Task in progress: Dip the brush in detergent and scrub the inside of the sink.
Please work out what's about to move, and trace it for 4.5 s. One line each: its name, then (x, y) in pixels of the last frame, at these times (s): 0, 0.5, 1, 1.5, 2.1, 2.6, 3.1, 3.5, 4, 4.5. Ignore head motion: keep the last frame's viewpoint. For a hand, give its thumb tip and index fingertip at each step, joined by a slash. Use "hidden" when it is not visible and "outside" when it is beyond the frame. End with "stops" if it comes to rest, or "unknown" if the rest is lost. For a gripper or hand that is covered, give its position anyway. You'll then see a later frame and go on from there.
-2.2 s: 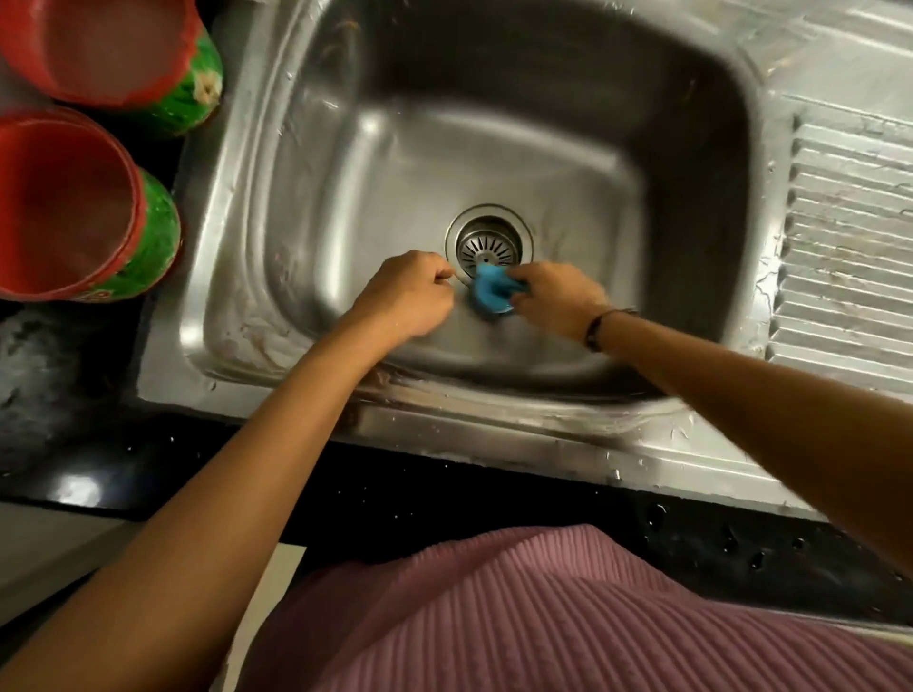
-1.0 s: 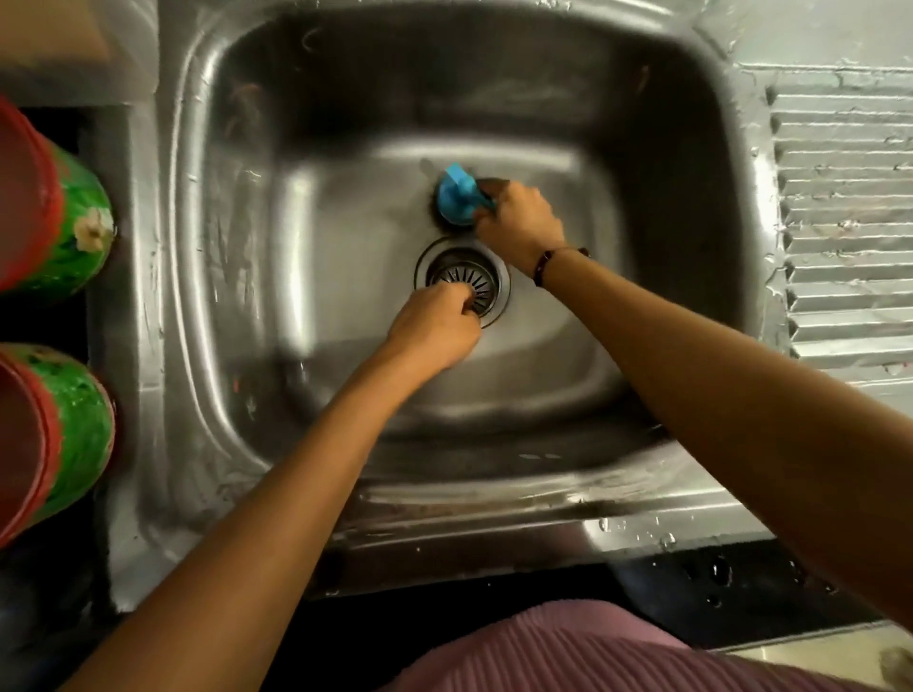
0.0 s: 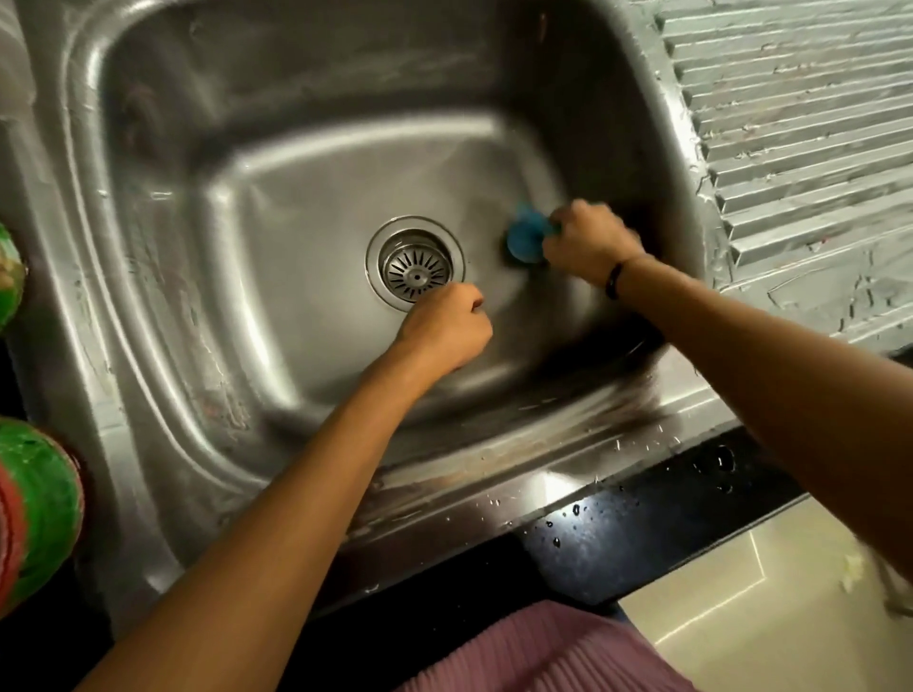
blue scrub brush: (536, 233) (533, 209) (539, 223) (542, 230) (452, 160) (375, 132) (325, 144) (289, 409) hidden hidden
left hand: (467, 314)/(470, 314) (472, 310)/(474, 313) (467, 298)/(474, 305) (476, 271)/(479, 276) (452, 227)/(457, 231) (413, 247)/(414, 239) (324, 283)/(314, 257) (325, 325)/(307, 306) (322, 353)/(337, 359) (327, 365)/(334, 370)
right hand: (542, 237)/(551, 231) (540, 215)/(551, 214) (553, 226)/(560, 229) (553, 238)/(560, 238) (464, 180)/(460, 163) (386, 150)/(376, 119) (342, 167)/(323, 127) (356, 391)/(353, 377) (361, 399)/(354, 391) (332, 388)/(327, 378)

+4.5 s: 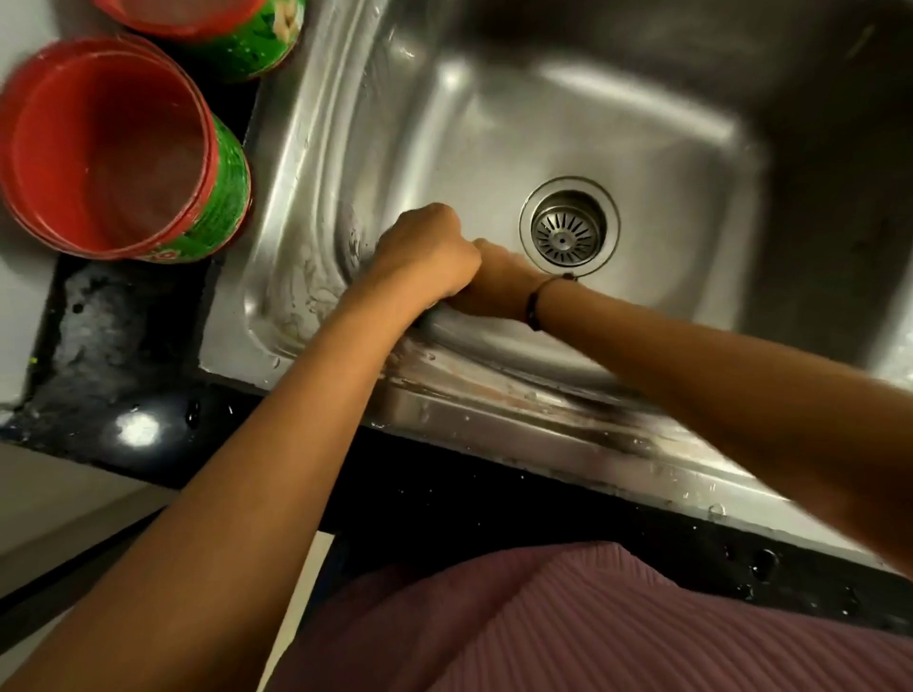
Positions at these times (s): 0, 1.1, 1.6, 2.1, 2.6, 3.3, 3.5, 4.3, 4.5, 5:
blue scrub brush: hidden (465, 289) (479, 274) (493, 137) outside outside outside (564, 223) (582, 215) (575, 213)
left hand: (450, 247)/(451, 259) (453, 195)/(450, 207) (456, 200)/(455, 212) (411, 119)/(389, 25) outside (261, 17)/outside (288, 94)/outside (497, 237)/(531, 205) (514, 233)/(545, 202) (517, 243)/(544, 210)
right hand: (438, 281)/(438, 274) (480, 285)/(458, 250) (499, 282)/(482, 230) (515, 192)/(485, 140) outside outside outside (575, 236)/(570, 214) (599, 218)/(593, 199) (601, 224)/(599, 226)

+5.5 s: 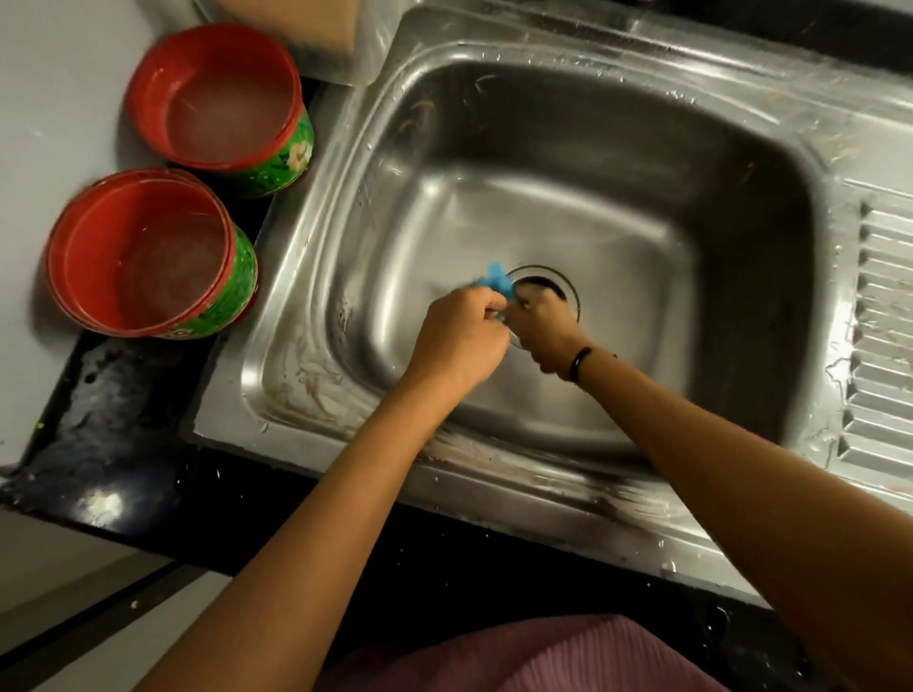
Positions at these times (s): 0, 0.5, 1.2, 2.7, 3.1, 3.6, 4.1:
blue scrub brush: (499, 284) (480, 298) (198, 85) (390, 311) (388, 286) (376, 243) (365, 357)
left hand: (483, 317)/(502, 291) (372, 311)/(387, 253) (301, 308)/(292, 222) (295, 310)/(328, 285) (281, 318)/(313, 297) (283, 318)/(290, 245) (278, 337)/(286, 254)
right hand: (510, 301)/(503, 315) (499, 304)/(484, 316) (225, 113)/(249, 128) (405, 322)/(399, 336) (399, 305)/(402, 312) (372, 268)/(385, 276) (385, 389)/(400, 366)

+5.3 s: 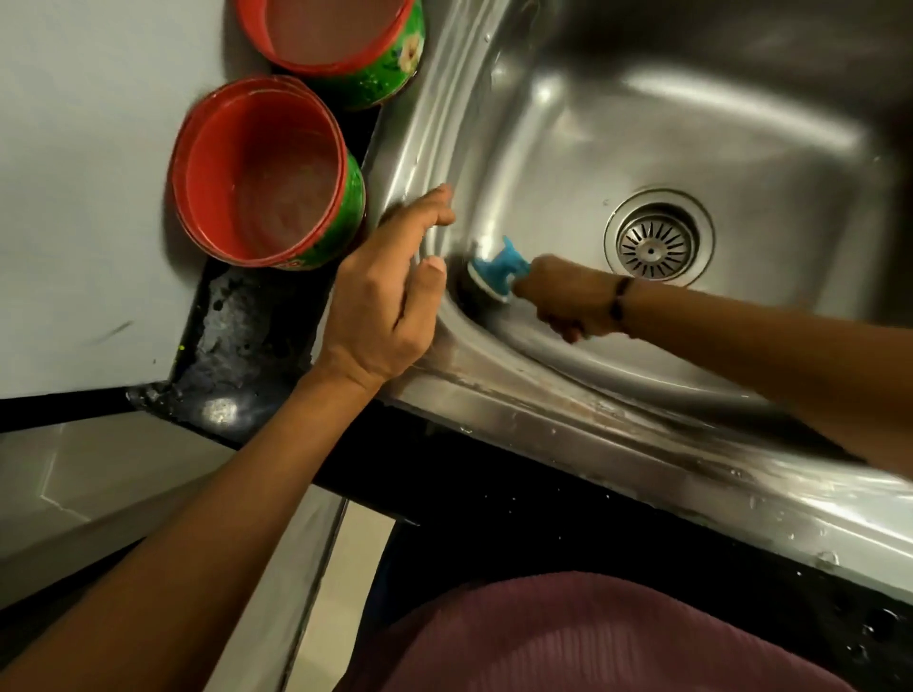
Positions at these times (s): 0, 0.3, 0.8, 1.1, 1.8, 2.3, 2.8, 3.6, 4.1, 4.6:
blue scrub brush: (504, 270) (543, 300) (510, 283) (503, 251) outside outside (518, 279) (505, 241) (508, 269) (524, 168)
left hand: (432, 246)/(444, 208) (428, 250)/(445, 211) (424, 261)/(443, 209) (419, 257)/(435, 198) (413, 255)/(393, 161) (418, 260)/(400, 162) (407, 258)/(404, 169) (412, 257)/(410, 166) (421, 262)/(422, 169) (420, 261)/(427, 168)
right hand: (528, 285)/(530, 301) (555, 319)/(558, 335) (517, 299)/(513, 311) (526, 282)/(519, 290) outside outside (511, 309)/(518, 312) (516, 258)/(526, 254) (526, 293)/(522, 293) (527, 207)/(538, 204)

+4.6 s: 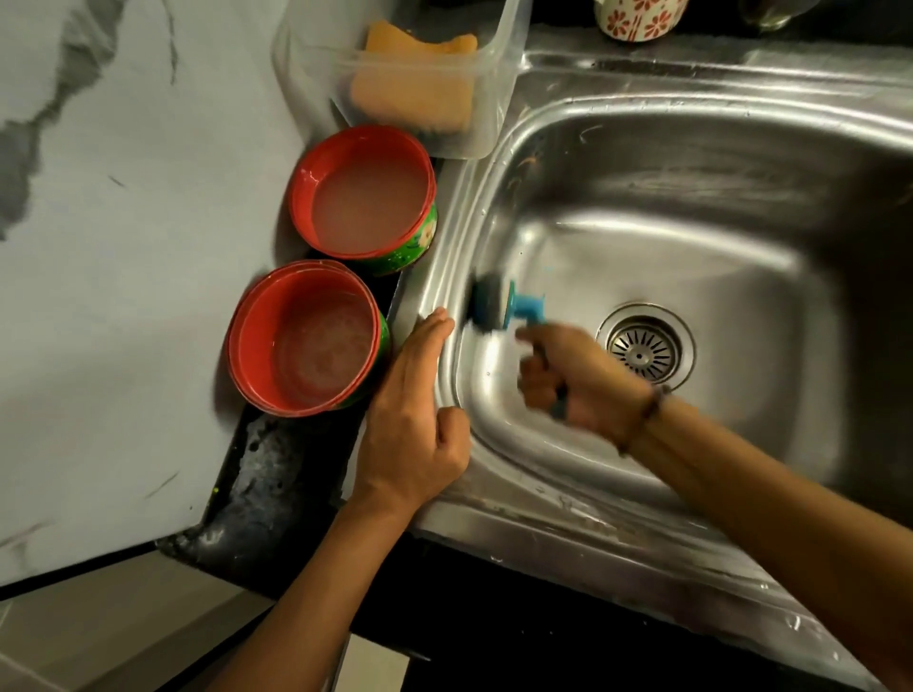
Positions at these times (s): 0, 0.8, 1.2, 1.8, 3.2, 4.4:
blue scrub brush: (522, 308) (516, 306) (524, 300) (546, 223) (350, 203) (553, 191)
left hand: (442, 398)/(442, 318) (444, 395)/(435, 312) (443, 398)/(437, 313) (446, 398)/(440, 314) (471, 368)/(468, 289) (523, 292)/(521, 291)
right hand: (528, 338)/(538, 338) (510, 352)/(514, 340) (511, 344)/(514, 338) (540, 269)/(538, 253) (370, 211)/(369, 181) (579, 227)/(581, 202)

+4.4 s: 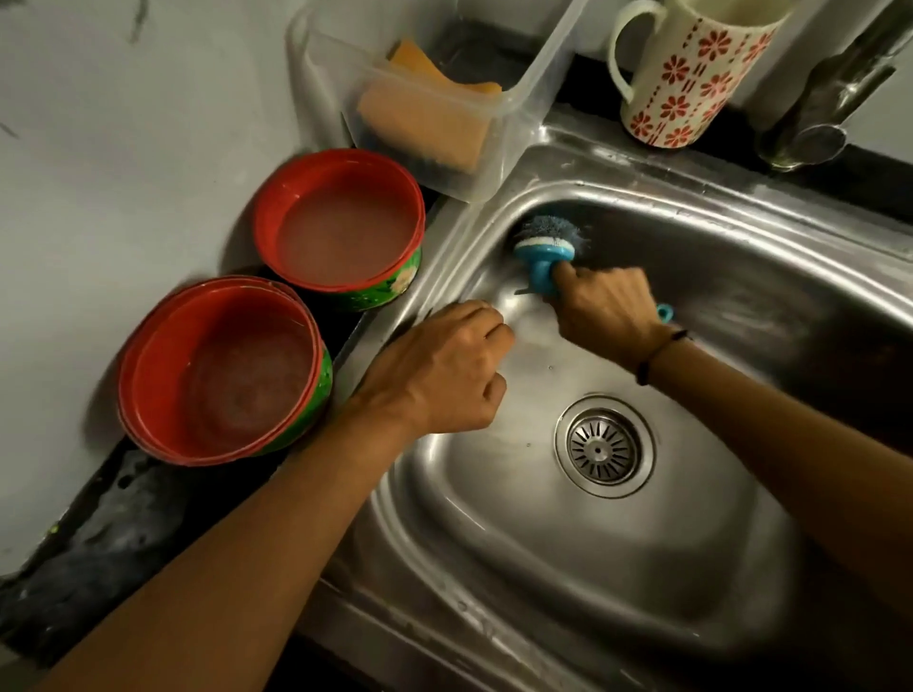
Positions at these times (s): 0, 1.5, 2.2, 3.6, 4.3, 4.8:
blue scrub brush: (546, 264) (543, 282) (546, 263) (540, 275) (536, 283) (563, 281)
left hand: (494, 366)/(492, 361) (490, 368)/(488, 357) (488, 365)/(489, 350) (490, 370)/(493, 354) (492, 367)/(497, 346) (491, 368)/(501, 342)
right hand: (564, 307)/(571, 283) (545, 303)/(551, 280) (552, 285)/(557, 259) (556, 303)/(561, 289) (555, 300)/(558, 288) (578, 312)/(580, 297)

